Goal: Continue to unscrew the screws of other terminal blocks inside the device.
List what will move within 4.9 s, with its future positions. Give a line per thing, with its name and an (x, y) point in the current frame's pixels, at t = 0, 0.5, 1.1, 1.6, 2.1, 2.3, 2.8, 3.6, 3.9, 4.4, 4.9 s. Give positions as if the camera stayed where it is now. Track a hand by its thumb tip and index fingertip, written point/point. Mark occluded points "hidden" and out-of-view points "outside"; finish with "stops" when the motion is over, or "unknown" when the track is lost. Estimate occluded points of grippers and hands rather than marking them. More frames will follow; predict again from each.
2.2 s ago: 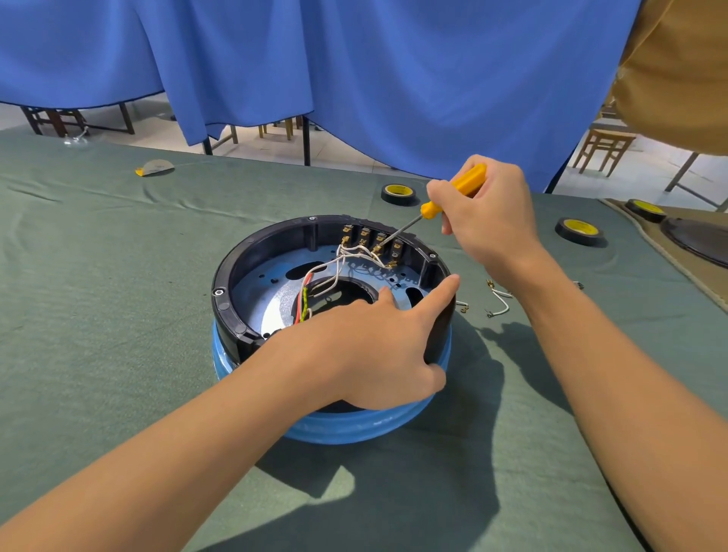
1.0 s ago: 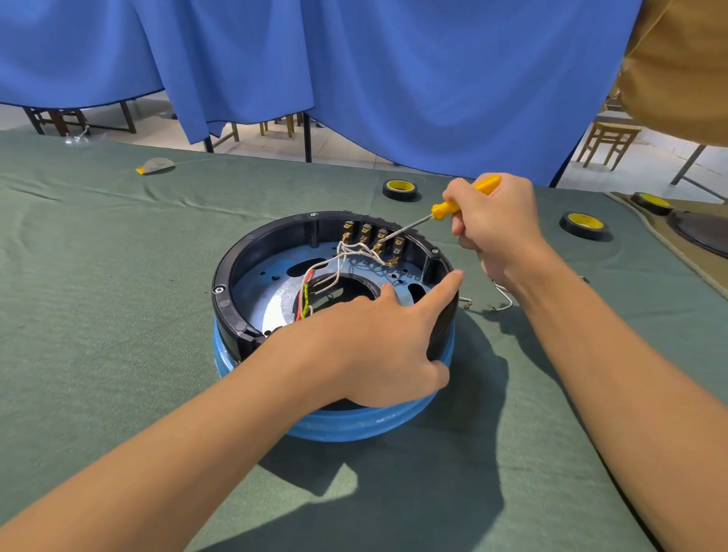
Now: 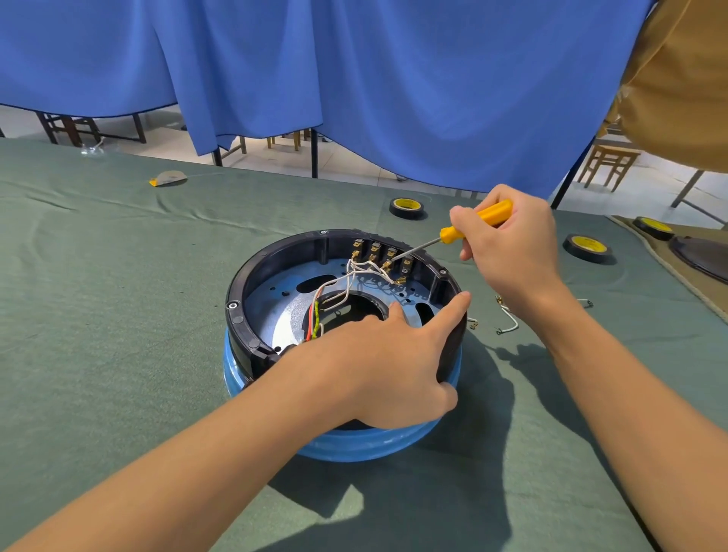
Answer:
yellow-handled screwdriver: (449, 233) (450, 238) (431, 237) (443, 220) (432, 229) (434, 224) (419, 227) (429, 232) (419, 238) (426, 225) (429, 225)
right hand: (456, 205)/(469, 228) (460, 217)/(469, 235) (433, 201)/(453, 227) (447, 200)/(475, 209) (438, 215)/(456, 217) (440, 203)/(465, 209) (418, 196)/(443, 218) (426, 201)/(450, 227) (413, 215)/(437, 232) (423, 200)/(445, 218) (437, 204)/(455, 222)

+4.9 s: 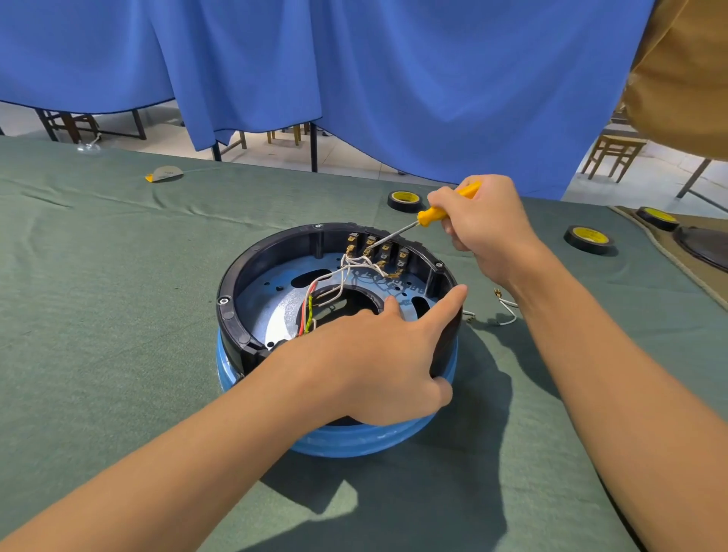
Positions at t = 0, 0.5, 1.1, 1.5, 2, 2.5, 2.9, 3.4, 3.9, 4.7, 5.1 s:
yellow-handled screwdriver: (424, 217) (414, 216) (426, 219) (415, 216) (422, 208) (414, 213) (416, 224) (394, 233) (401, 216) (384, 209) (405, 208)
right hand: (432, 196)/(451, 214) (413, 187)/(437, 207) (435, 200)/(452, 212) (420, 187)/(440, 205) (429, 192)/(452, 194) (417, 196)/(442, 199) (413, 200)/(434, 213) (379, 208)/(406, 219) (397, 182)/(425, 206) (378, 181)/(404, 194) (413, 189)/(435, 195)

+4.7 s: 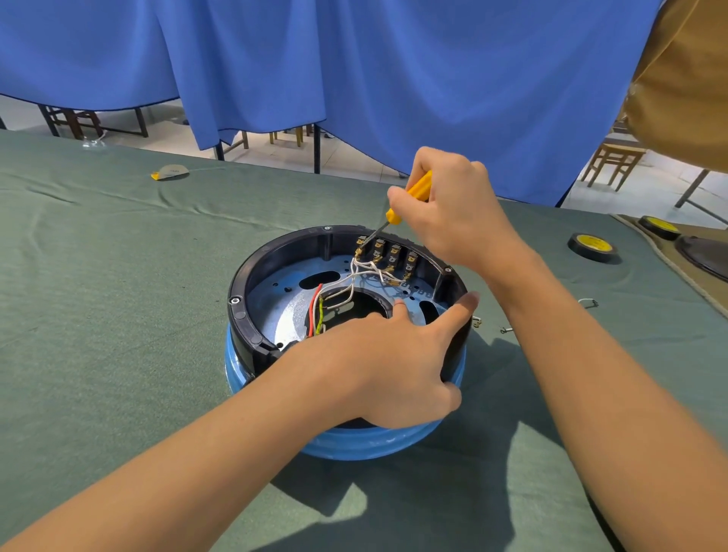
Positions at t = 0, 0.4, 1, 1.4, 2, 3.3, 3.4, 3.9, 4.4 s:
yellow-handled screwdriver: (395, 213) (414, 212) (408, 215) (407, 213) (406, 209) (401, 198) (402, 198) (476, 175) (424, 215)
left hand: (451, 378)/(483, 285) (452, 379)/(483, 289) (387, 254)/(346, 264) (345, 269)/(331, 215) (344, 266)/(331, 215) (345, 265)/(330, 216) (345, 265)/(330, 218) (353, 262)/(353, 235) (385, 277)/(383, 260)
right hand: (389, 185)/(415, 198) (422, 193)/(444, 199) (405, 183)/(433, 202) (412, 189)/(435, 201) (411, 177)/(433, 192) (402, 174)/(426, 175) (405, 175)/(428, 175) (471, 156)/(494, 165) (420, 219)/(398, 216)

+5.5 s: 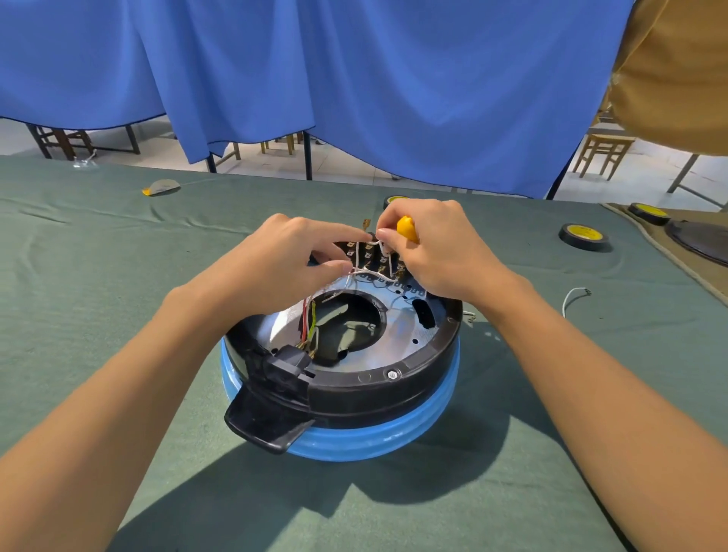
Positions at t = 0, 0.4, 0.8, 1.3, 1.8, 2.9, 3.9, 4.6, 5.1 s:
yellow-handled screwdriver: (407, 230) (457, 193) (587, 174) (635, 316) (559, 320) (510, 221) (439, 258) (445, 241) (451, 239)
branched white wire with brass terminals: (372, 246) (394, 205) (502, 191) (548, 321) (532, 345) (525, 341) stops
left hand: (351, 261)/(377, 232) (363, 273)/(359, 266) (487, 333)/(438, 317) (470, 326)/(451, 296) (467, 327)/(449, 294) (467, 382)/(455, 291) (456, 326)/(467, 288) (455, 328)/(477, 286) (455, 325)/(475, 285)
right hand: (374, 228)/(374, 233) (409, 194)/(405, 204) (515, 187)/(515, 188) (557, 315)/(557, 319) (537, 339)/(539, 352) (524, 141)/(494, 223) (431, 231)/(432, 257) (444, 222)/(451, 249) (453, 218)/(455, 245)

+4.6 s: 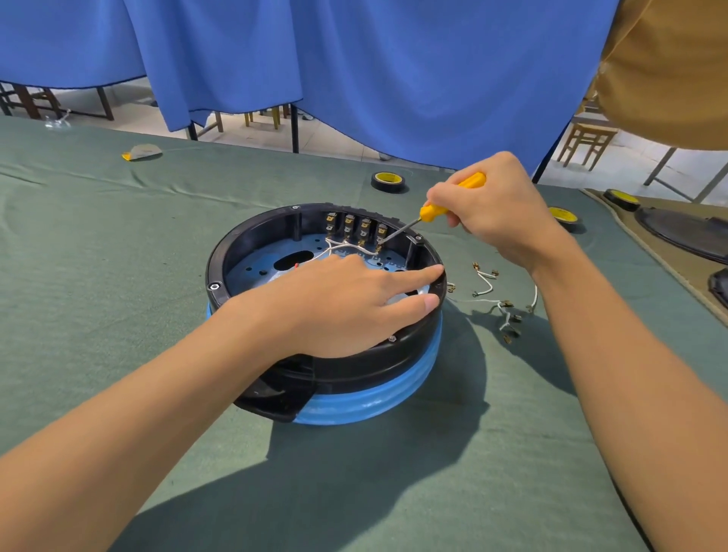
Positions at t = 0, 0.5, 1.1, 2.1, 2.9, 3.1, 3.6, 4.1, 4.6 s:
yellow-handled screwdriver: (430, 212) (435, 209) (424, 229) (404, 198) (403, 188) (404, 190) (412, 217) (413, 208) (406, 211)
right hand: (430, 193)/(435, 220) (438, 190)/(439, 215) (420, 204)/(426, 231) (407, 174)/(411, 200) (400, 123)/(433, 164) (414, 133)/(434, 166) (408, 189)/(409, 212) (422, 181)/(430, 213) (416, 179)/(423, 214)

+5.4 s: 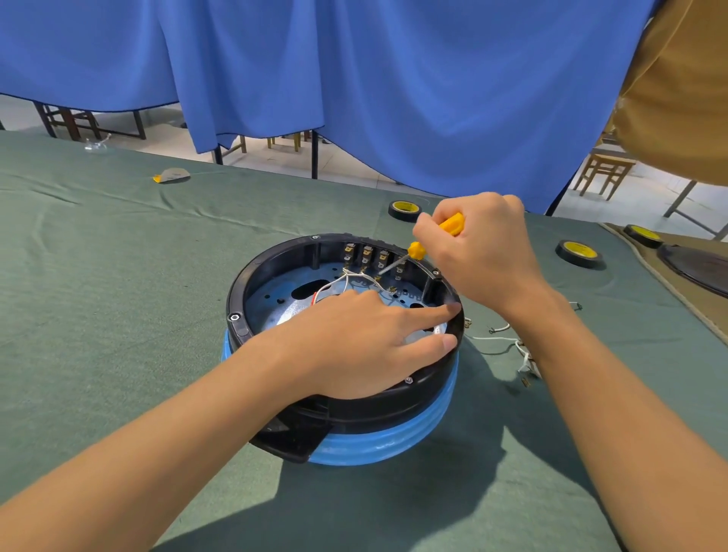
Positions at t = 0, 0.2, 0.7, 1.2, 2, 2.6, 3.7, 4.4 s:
yellow-handled screwdriver: (419, 248) (407, 261) (410, 247) (412, 240) (404, 216) (410, 236) (407, 221) (404, 256)
right hand: (423, 209)/(439, 250) (402, 222)/(415, 259) (411, 210)/(411, 247) (420, 214)/(428, 244) (406, 189)/(421, 205) (412, 204)/(415, 235) (407, 194)/(413, 219) (407, 220)/(409, 255)

